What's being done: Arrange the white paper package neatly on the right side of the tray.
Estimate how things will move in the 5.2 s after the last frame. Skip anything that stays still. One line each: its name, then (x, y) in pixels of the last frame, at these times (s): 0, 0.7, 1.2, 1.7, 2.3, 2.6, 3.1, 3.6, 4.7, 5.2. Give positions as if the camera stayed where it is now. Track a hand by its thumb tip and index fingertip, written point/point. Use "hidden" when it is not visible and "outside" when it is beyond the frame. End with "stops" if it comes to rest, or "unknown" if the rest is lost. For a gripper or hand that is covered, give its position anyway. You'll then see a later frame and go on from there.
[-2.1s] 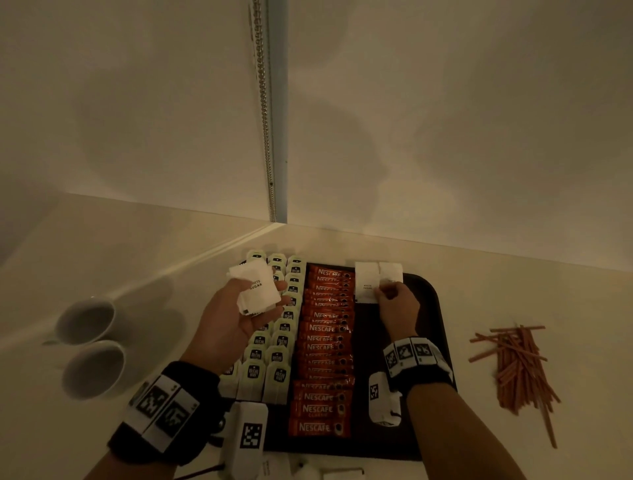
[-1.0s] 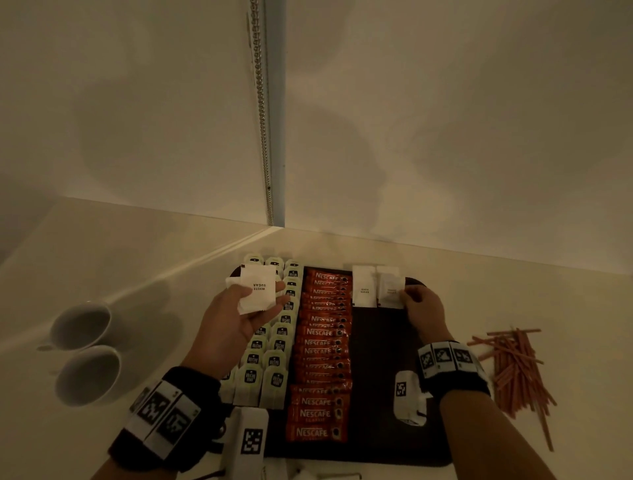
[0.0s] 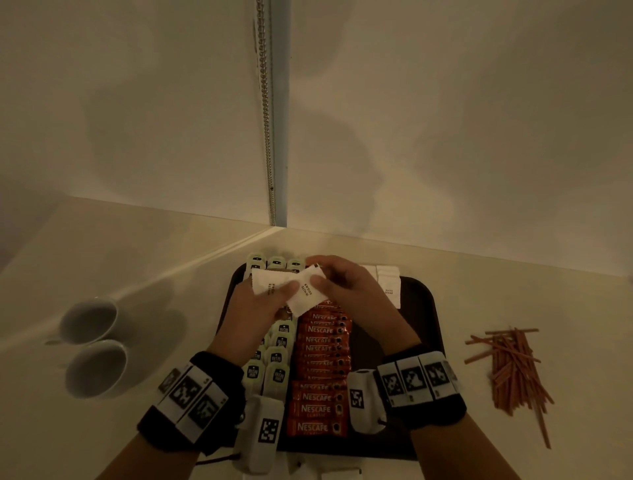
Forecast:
bunch of white sugar packets: (269, 282) (275, 280) (265, 292) (267, 289) (325, 287) (390, 294) stops
white sugar packet: (307, 290) (318, 295) (370, 299) (365, 295) stops
left hand: (292, 282)/(296, 275) (302, 284)/(298, 273) (251, 272)/(277, 273) (259, 282)/(273, 268) (314, 286)/(318, 275) (253, 345)/(268, 341) (162, 423)/(175, 425) (110, 469)/(130, 467) outside outside
right hand: (315, 275)/(308, 260) (330, 300)/(326, 296) (380, 302)/(383, 298) (376, 297)/(385, 294) (330, 298)/(325, 294) (398, 301)/(398, 296) (403, 303)/(407, 298) (321, 395)/(320, 371) outside/(291, 468) outside/(290, 467)

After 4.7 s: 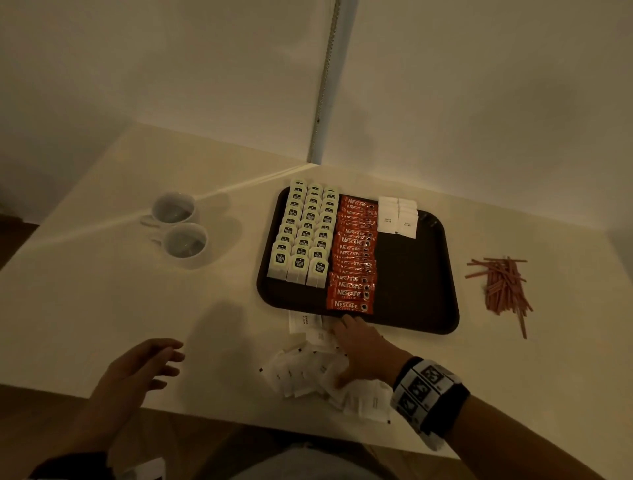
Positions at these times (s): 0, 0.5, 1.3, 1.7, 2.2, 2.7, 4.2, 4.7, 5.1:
bunch of white sugar packets: hidden (328, 358) (307, 363) (320, 327) (317, 214) (335, 214) (318, 221) (317, 220) (328, 209)
left hand: (166, 351)/(182, 349) (171, 340)/(186, 339) (169, 342)/(184, 340) (219, 294)/(233, 297) (300, 172)/(342, 179) (337, 188)/(353, 190) (320, 209)/(331, 203) (315, 204)/(327, 203) (339, 191)/(337, 190)
right hand: (332, 384)/(330, 330) (340, 376)/(332, 324) (313, 365)/(293, 342) (318, 335)/(292, 311) (315, 219)/(310, 192) (345, 206)/(350, 161) (403, 238)/(406, 236) (399, 226)/(405, 228) (377, 192)/(373, 196)

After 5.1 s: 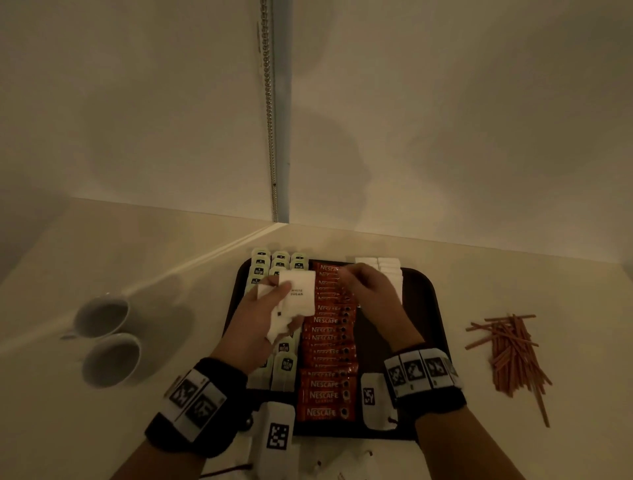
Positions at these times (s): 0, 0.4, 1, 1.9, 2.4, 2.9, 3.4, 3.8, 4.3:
bunch of white sugar packets: (276, 310) (284, 306) (273, 301) (270, 282) (285, 299) (283, 304) (287, 299) (278, 287) (278, 284)
white sugar packet: (298, 293) (354, 274) (393, 294) stops
white sugar packet: hidden hidden hidden (312, 283) (339, 279) (371, 302) (367, 300) hidden hidden
left hand: (290, 284)/(286, 285) (283, 291)/(293, 275) (269, 287)/(280, 269) (300, 281)/(293, 266) (294, 284)/(303, 269) (271, 275)/(296, 271) (279, 281)/(292, 272) (304, 284)/(301, 273) (302, 278)/(302, 275)
right hand: (340, 273)/(338, 274) (358, 282)/(357, 287) (404, 296)/(409, 291) (318, 290)/(314, 277) (348, 287)/(344, 290) (379, 303)/(384, 299) (370, 289)/(378, 288) (318, 268)/(310, 267) (322, 293)/(318, 286)

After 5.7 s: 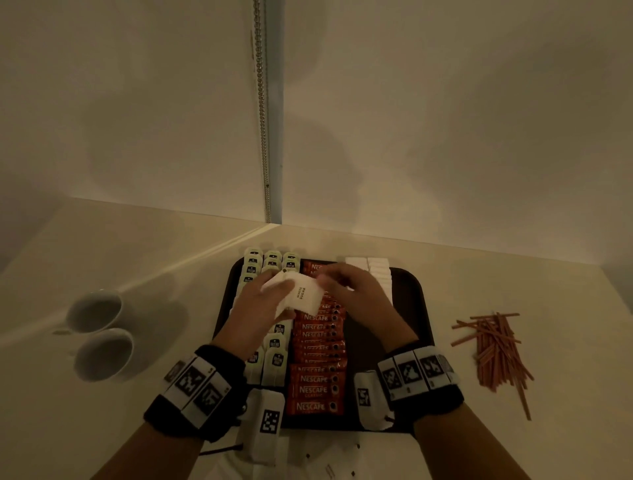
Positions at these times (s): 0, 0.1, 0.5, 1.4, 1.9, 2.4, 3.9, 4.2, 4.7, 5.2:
bunch of white sugar packets: (282, 288) (273, 280) (269, 281) (279, 292) (293, 292) (318, 287) (381, 301) stops
white sugar packet: (305, 294) (302, 288) (312, 285) (360, 305) (357, 303) hidden (357, 304) stops
left hand: (289, 279)/(294, 272) (289, 272)/(292, 267) (292, 277)/(295, 273) (266, 290)/(270, 281) (281, 286)/(282, 280) (310, 280)/(309, 271) (141, 409)/(156, 405) (107, 440)/(126, 434) outside outside
right hand: (321, 278)/(316, 276) (314, 278)/(309, 279) (321, 288)/(318, 280) (368, 304)/(373, 299) (358, 291)/(368, 286) (328, 286)/(325, 292) (393, 304)/(400, 301) (343, 350)/(345, 335) outside/(308, 458) outside/(326, 436)

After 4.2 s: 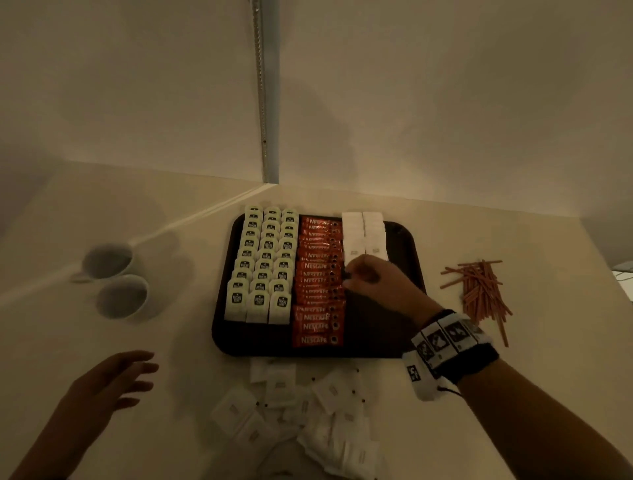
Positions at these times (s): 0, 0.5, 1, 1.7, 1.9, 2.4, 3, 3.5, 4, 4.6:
bunch of white sugar packets: hidden hidden (332, 419) (330, 411) (331, 408) (348, 399) (298, 271) (314, 247) (297, 238) (294, 226)
left hand: (136, 363)/(152, 359) (121, 411)/(138, 407) (101, 412)/(118, 407) (100, 415)/(117, 411) (104, 412)/(121, 407) (100, 412)/(117, 408) (306, 236)/(330, 247) (314, 230)/(328, 224) (327, 233)/(326, 207) (320, 220)/(323, 210)
right hand: (344, 284)/(345, 272) (361, 475)/(315, 377) (349, 435)/(330, 362) (340, 434)/(331, 378) (337, 430)/(328, 380) (350, 419)/(347, 374) (304, 297)/(289, 240) (311, 263)/(322, 197) (356, 225)/(351, 206) (347, 234)/(343, 233)

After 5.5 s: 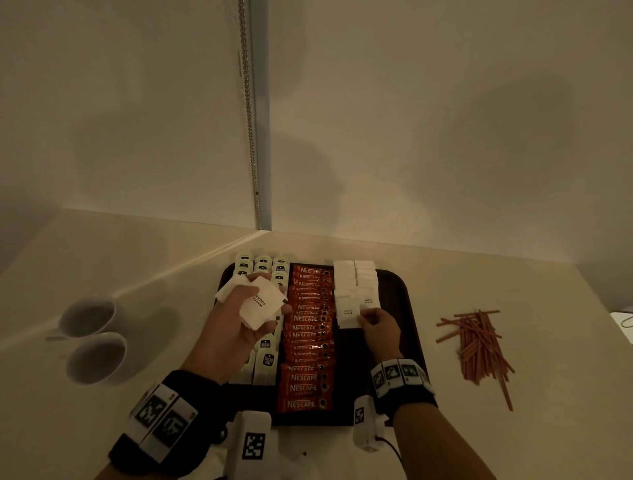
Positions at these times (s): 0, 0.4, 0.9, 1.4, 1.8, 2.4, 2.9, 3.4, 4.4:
bunch of white sugar packets: (254, 300) (250, 297) (251, 287) (262, 287) (260, 288) (260, 291) (263, 286) (257, 276) (256, 300)
white sugar packet: hidden hidden (285, 291) (301, 283) (305, 282) (371, 310) stops
white sugar packet: hidden hidden hidden hidden hidden hidden hidden (297, 281) (348, 321)
left hand: (259, 286)/(272, 277) (250, 284)/(264, 275) (280, 277)/(281, 268) (291, 288)/(286, 279) (289, 290)/(286, 279) (263, 286)/(268, 272) (272, 282)/(266, 264) (290, 280)/(284, 268) (259, 286)/(273, 275)
right hand: (360, 316)/(361, 313) (358, 316)/(363, 316) (301, 278)/(298, 278) (296, 307)/(295, 286) (318, 291)/(312, 288) (383, 316)/(383, 313) (376, 298)/(382, 300) (308, 292)/(299, 286) (359, 329)/(361, 326)

